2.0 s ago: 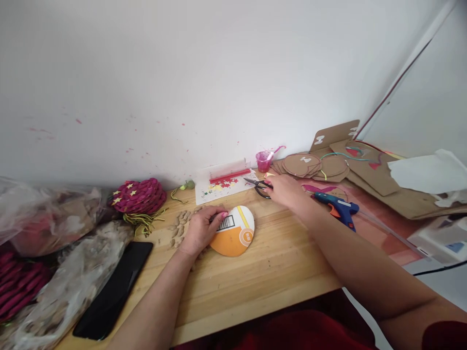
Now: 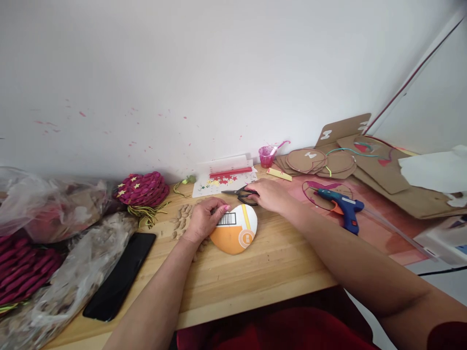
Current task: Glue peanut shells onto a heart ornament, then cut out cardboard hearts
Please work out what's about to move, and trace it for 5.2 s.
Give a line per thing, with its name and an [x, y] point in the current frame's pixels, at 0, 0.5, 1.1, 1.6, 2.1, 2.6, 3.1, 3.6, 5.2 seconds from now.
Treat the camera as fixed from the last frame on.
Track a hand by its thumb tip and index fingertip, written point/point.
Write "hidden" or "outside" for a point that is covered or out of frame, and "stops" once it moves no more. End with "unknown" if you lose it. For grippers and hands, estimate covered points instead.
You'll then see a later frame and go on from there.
orange and white cardboard heart: [234, 228] [229, 222] [232, 224] [232, 222] [233, 222] [227, 214] [232, 203] [239, 191] hidden
black-handled scissors: [243, 194] [246, 193] [250, 188] [249, 187] [270, 185] [281, 192] stops
left hand: [228, 205]/[227, 210] [220, 198]/[224, 201] [223, 200]/[226, 208] [222, 200]/[226, 206] [223, 200]/[226, 207] [214, 193]/[218, 198] unknown
right hand: [250, 195]/[246, 194] [254, 193]/[247, 190] [257, 189]/[255, 187] [258, 189]/[256, 186] [278, 188]/[278, 184] [243, 199]/[240, 192] [246, 202]/[245, 200] [243, 180]/[242, 185] unknown

